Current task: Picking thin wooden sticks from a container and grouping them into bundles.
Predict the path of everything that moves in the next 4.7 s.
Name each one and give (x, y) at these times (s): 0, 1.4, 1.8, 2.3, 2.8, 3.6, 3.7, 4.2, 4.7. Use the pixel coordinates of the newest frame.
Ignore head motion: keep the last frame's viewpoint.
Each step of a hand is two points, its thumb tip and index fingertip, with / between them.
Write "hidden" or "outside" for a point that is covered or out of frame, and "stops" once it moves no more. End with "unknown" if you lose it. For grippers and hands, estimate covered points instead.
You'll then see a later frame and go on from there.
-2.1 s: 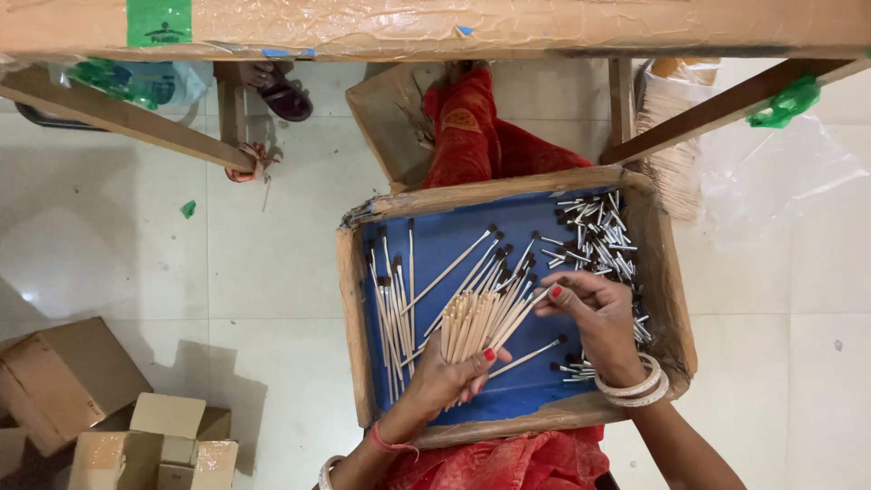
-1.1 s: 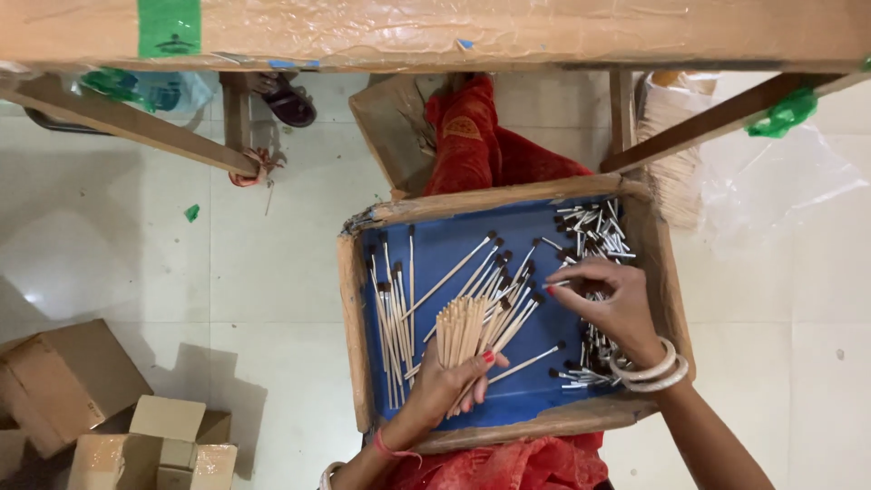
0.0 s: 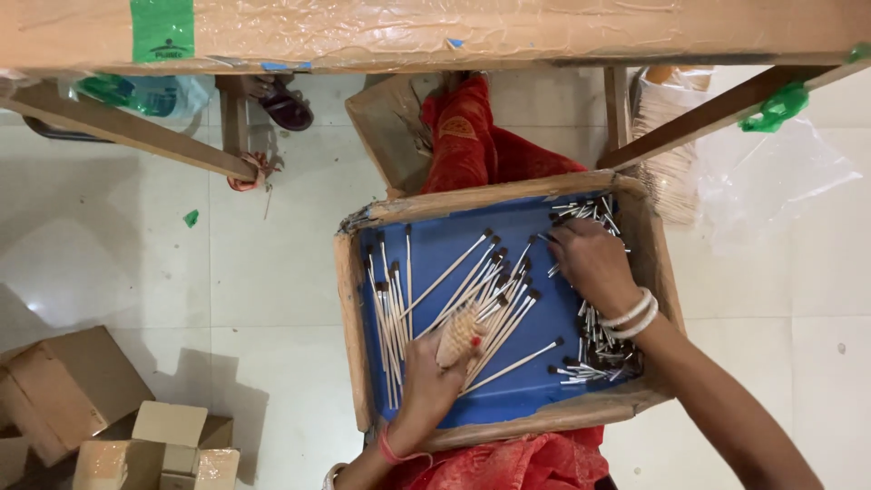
bundle of wooden sticks: (459, 336) (478, 354) (446, 327) (448, 326) (455, 326) (450, 333) (455, 332) (476, 341) (478, 353)
brush head with metal ferrule: hidden hidden hidden hidden hidden (545, 285) (538, 296) (528, 306) hidden
left hand: (475, 346)/(482, 327) (484, 359)/(474, 326) (469, 337)/(471, 333) (479, 344)/(482, 341) (485, 350)/(499, 352) (477, 345)/(491, 335) (485, 348)/(496, 345) (494, 360)/(500, 345) (499, 372)/(504, 369)
right hand: (551, 247)/(554, 234) (528, 315)/(520, 299) (568, 278)/(566, 274) (553, 306)/(550, 294) (551, 304)/(544, 299) (546, 289)/(543, 277) (546, 294)/(539, 287) (533, 305)/(523, 297) (565, 264)/(566, 250)

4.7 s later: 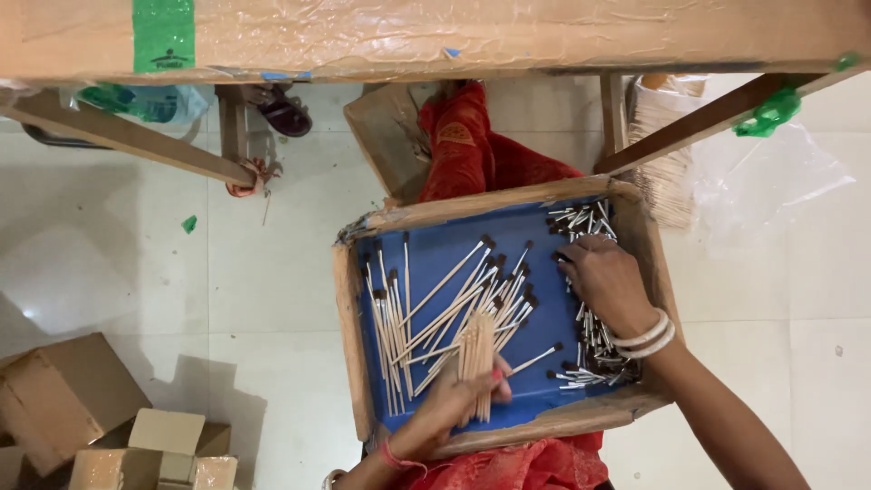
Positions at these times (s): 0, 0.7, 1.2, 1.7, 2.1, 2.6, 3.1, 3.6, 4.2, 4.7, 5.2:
bundle of wooden sticks: (476, 354) (473, 340) (468, 339) (479, 349) (451, 327) (462, 333) (488, 359) (452, 335) (455, 327) (485, 353) (445, 333)
brush head with metal ferrule: hidden hidden hidden hidden hidden hidden hidden (551, 266) (540, 296) hidden hidden
left hand: (497, 373)/(503, 370) (500, 355)/(504, 360) (492, 356)/(491, 343) (478, 338)/(459, 316) (475, 342)/(482, 339) (491, 347)/(492, 328) (493, 349)/(466, 325) (483, 346)/(495, 345) (485, 344)/(487, 332) (485, 347)/(471, 319) (478, 337)/(493, 349)
right hand: (563, 265)/(563, 251) (562, 286)/(556, 276) (557, 296)/(557, 286) (588, 249)/(592, 235) (596, 258)/(598, 250) (561, 298)/(559, 290) (558, 278)/(557, 261) (562, 280)/(561, 271) (553, 291)/(549, 289) (546, 284)/(542, 263) (550, 288)/(546, 277)

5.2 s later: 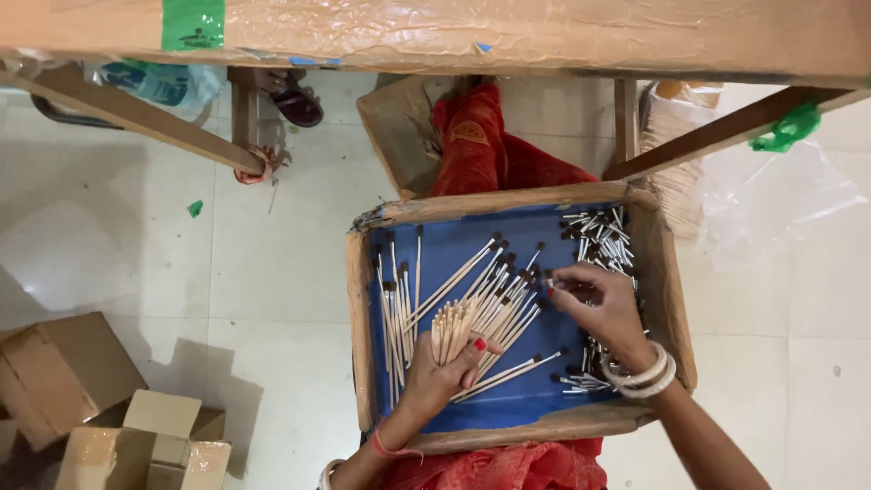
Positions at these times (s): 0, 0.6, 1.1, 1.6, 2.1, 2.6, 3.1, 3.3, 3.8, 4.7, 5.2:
bundle of wooden sticks: (450, 333) (461, 333) (484, 362) (479, 357) (479, 347) (471, 339) (474, 338) (474, 338) (475, 339) (468, 354) (467, 342)
brush head with metal ferrule: (550, 282) (534, 305) hidden hidden hidden hidden hidden hidden hidden hidden hidden
brush head with metal ferrule: hidden hidden hidden hidden (556, 306) (542, 318) (555, 311) (553, 312) (555, 313) hidden hidden
left hand: (484, 338)/(498, 350) (490, 348)/(491, 345) (490, 355)/(473, 325) (501, 376)/(507, 362) (507, 363)/(509, 367) (495, 361)/(506, 376) (500, 361)/(506, 362) (498, 360)/(509, 377) (500, 361)/(507, 374) (464, 360)/(462, 323) (499, 357)/(500, 342)
right hand: (555, 291)/(551, 280) (546, 300)/(538, 293) (539, 301)/(529, 278) (594, 290)/(591, 286) (565, 306)/(556, 298) (547, 323)/(543, 319) (567, 307)/(562, 299) (561, 308)/(558, 302) (569, 306)/(565, 301) (601, 293)/(603, 277) (578, 299)/(568, 297)

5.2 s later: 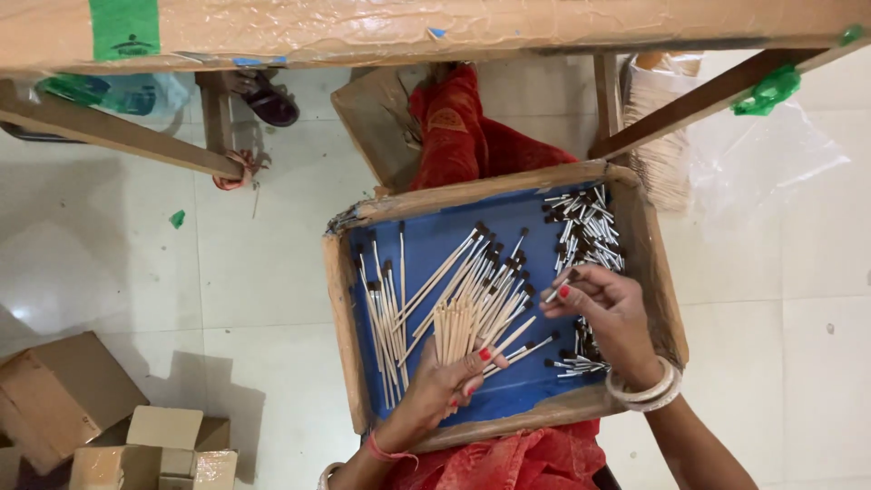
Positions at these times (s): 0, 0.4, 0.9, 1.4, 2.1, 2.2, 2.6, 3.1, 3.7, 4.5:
bundle of wooden sticks: (455, 335) (455, 330) (468, 364) (452, 341) (457, 339) (458, 335) (457, 333) (478, 361) (471, 338) (493, 362)
brush head with metal ferrule: (558, 289) (550, 305) hidden hidden hidden hidden hidden hidden hidden hidden
brush head with metal ferrule: hidden hidden hidden (568, 290) (547, 313) (546, 315) (548, 313) (524, 334) hidden hidden
left hand: (487, 349)/(488, 334) (485, 348)/(482, 338) (482, 349)/(459, 324) (481, 348)/(485, 349) (489, 354)/(489, 356) (487, 354)/(496, 371) (485, 354)/(497, 376) (487, 359)/(473, 333) (487, 360)/(503, 360) (469, 370)/(470, 336)
right hand: (565, 288)/(556, 286) (551, 306)/(544, 299) (578, 258)/(585, 238) (578, 281)/(571, 268) (560, 303)/(557, 290) (559, 302)/(557, 290) (564, 300)/(560, 289) (530, 318)/(525, 299) (549, 288)/(549, 271) (527, 312)/(526, 293)

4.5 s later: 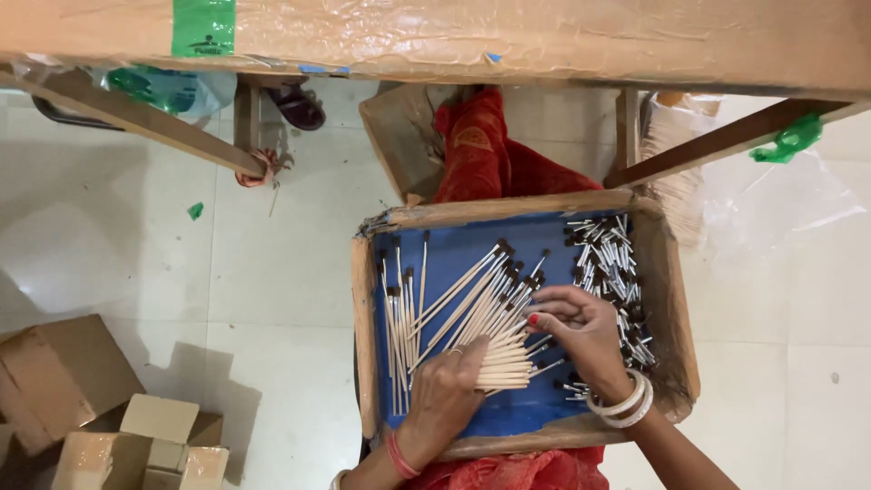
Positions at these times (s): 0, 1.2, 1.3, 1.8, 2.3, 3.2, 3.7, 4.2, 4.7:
bundle of wooden sticks: (501, 362) (475, 345) (472, 343) (488, 360) (460, 341) (469, 336) (472, 333) (475, 341) (491, 335)
left hand: (476, 370)/(479, 336) (508, 358)/(514, 376) (506, 358)/(512, 375) (487, 373)/(500, 357) (465, 347)/(483, 321) (499, 347)/(513, 367) (501, 349)/(515, 372) (485, 350)/(487, 324) (506, 351)/(517, 366)
right hand: (537, 315)/(537, 295) (560, 316)/(554, 307) (560, 315)/(556, 305) (548, 324)/(545, 321) (591, 250)/(583, 241) (552, 314)/(555, 300) (549, 314)/(549, 296) (547, 315)/(543, 292) (551, 300)/(543, 292)

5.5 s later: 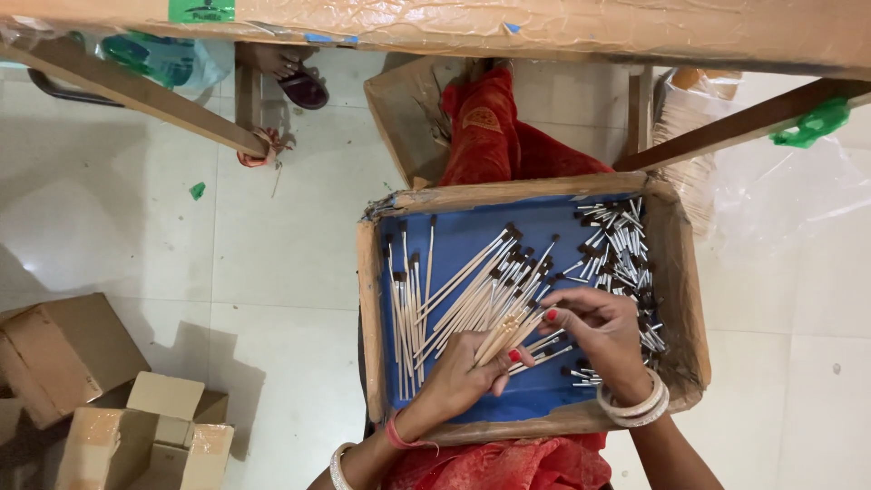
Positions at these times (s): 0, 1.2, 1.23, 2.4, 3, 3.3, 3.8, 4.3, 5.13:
bundle of wooden sticks: (502, 336) (500, 338) (500, 338) (483, 350) (501, 339) (509, 345) (507, 346) (471, 336) (493, 345)
brush head with metal ferrule: hidden hidden hidden hidden (607, 305) (597, 323) (595, 328) hidden hidden
left hand: (515, 356)/(528, 365) (507, 358)/(521, 366) (507, 358)/(520, 365) (503, 380)/(515, 371) (521, 363)/(530, 377) (536, 376)/(542, 392) (532, 379)/(539, 396) (451, 349)/(461, 313) (528, 384)/(539, 403)
right hand: (551, 313)/(546, 301) (566, 304)/(558, 298) (566, 305)/(557, 298) (597, 310)/(590, 300) (619, 304)/(614, 294) (618, 317)/(607, 307) (612, 321)/(604, 311) (617, 354)/(614, 349) (634, 335)/(635, 315)

